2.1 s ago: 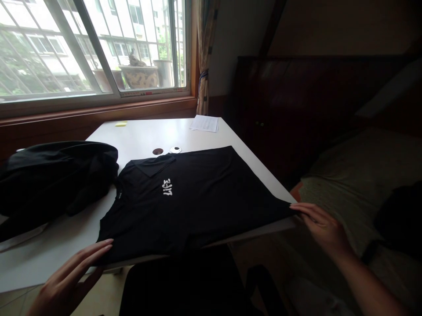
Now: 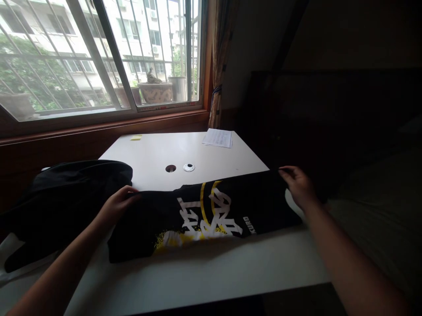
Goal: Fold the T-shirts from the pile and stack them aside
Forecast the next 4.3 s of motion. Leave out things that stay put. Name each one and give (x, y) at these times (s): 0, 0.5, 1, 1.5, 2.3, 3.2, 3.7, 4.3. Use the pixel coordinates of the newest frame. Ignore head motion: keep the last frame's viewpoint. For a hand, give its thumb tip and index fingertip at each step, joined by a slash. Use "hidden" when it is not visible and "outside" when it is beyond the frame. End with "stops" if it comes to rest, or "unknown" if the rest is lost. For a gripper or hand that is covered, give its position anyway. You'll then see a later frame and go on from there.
black T-shirt with white and yellow print: (208, 213) (202, 216) (200, 214) (202, 215) (204, 223) stops
left hand: (142, 196)/(139, 195) (145, 196)/(145, 194) (142, 197)/(143, 194) (145, 194)/(144, 195) (142, 210)/(142, 209) (141, 201)/(140, 199) (178, 194)/(178, 193) (186, 192)/(183, 193)

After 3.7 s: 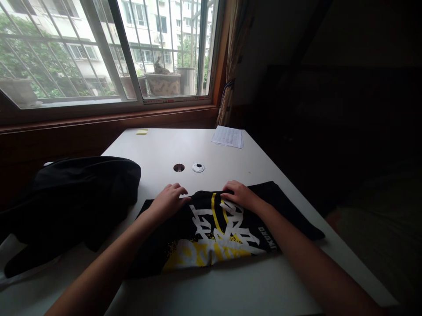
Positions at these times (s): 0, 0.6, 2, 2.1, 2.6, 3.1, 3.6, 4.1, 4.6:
left hand: (190, 198)/(188, 196) (196, 196)/(194, 197) (196, 196)/(196, 196) (196, 196)/(196, 196) (196, 196)/(196, 196) (196, 196)/(195, 196) (196, 195)/(195, 196) (196, 193)/(194, 193) (171, 212)/(171, 201)
right hand: (222, 195)/(224, 195) (249, 190)/(253, 188) (278, 183)/(281, 178) (278, 186)/(282, 177) (276, 184)/(277, 176) (281, 180)/(284, 173) (282, 190)/(282, 182) (278, 184)/(281, 179) (291, 203)/(287, 188)

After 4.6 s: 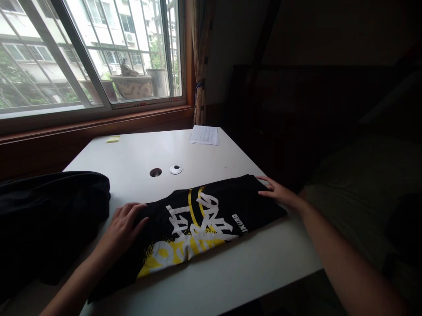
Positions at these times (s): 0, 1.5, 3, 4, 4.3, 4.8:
left hand: (147, 220)/(146, 208) (92, 272)/(95, 252) (158, 212)/(162, 199) (210, 214)/(214, 200) (243, 255)/(251, 234) (235, 238)/(238, 222)
right hand: (261, 191)/(258, 177) (282, 204)/(277, 194) (257, 184)/(255, 179) (280, 212)/(282, 208) (285, 211)/(284, 203) (275, 201)/(269, 193)

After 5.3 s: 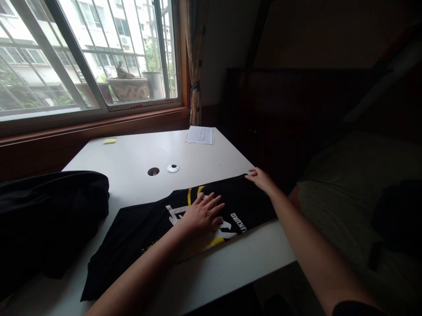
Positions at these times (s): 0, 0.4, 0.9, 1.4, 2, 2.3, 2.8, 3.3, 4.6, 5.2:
right hand: (247, 176)/(248, 172) (246, 176)/(248, 170) (246, 175)/(247, 169) (247, 173)/(248, 169) (246, 173)/(244, 169) (236, 177)/(234, 172) (233, 186)/(233, 174) (244, 180)/(244, 171) (229, 206)/(223, 190) (248, 199)/(245, 185)

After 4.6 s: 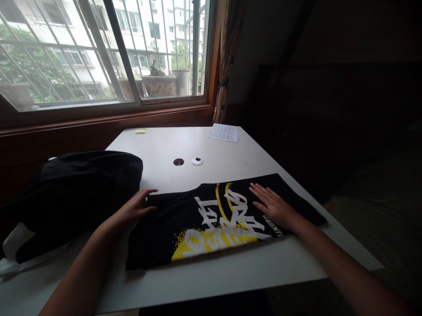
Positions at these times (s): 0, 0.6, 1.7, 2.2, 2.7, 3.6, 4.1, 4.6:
left hand: (155, 206)/(157, 192) (155, 195)/(157, 178) (136, 245)/(131, 226) (147, 232)/(148, 214) (186, 224)/(176, 204) (209, 218)/(202, 197) (193, 218)/(190, 197) (180, 212)/(179, 193)
right hand: (255, 204)/(249, 188) (277, 201)/(273, 186) (277, 201)/(273, 188) unknown

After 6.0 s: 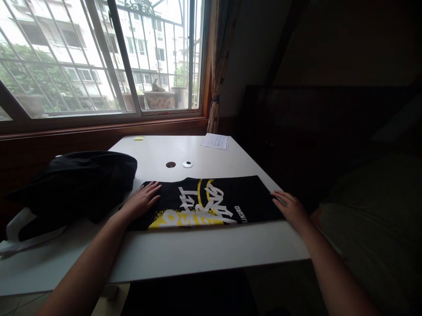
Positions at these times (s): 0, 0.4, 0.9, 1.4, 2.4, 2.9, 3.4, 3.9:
left hand: (159, 197)/(161, 186) (159, 197)/(162, 186) (159, 197)/(161, 187) (159, 198)/(161, 185) (125, 223)/(141, 213) (116, 222)/(123, 213) (95, 188)/(94, 170) (160, 185)/(161, 177)
right hand: (275, 201)/(271, 195) (274, 200)/(270, 196) (275, 200)/(270, 196) (275, 200)/(271, 193) (290, 218)/(280, 213) (300, 208)/(295, 203) (322, 171)/(325, 163) (247, 175)/(246, 167)

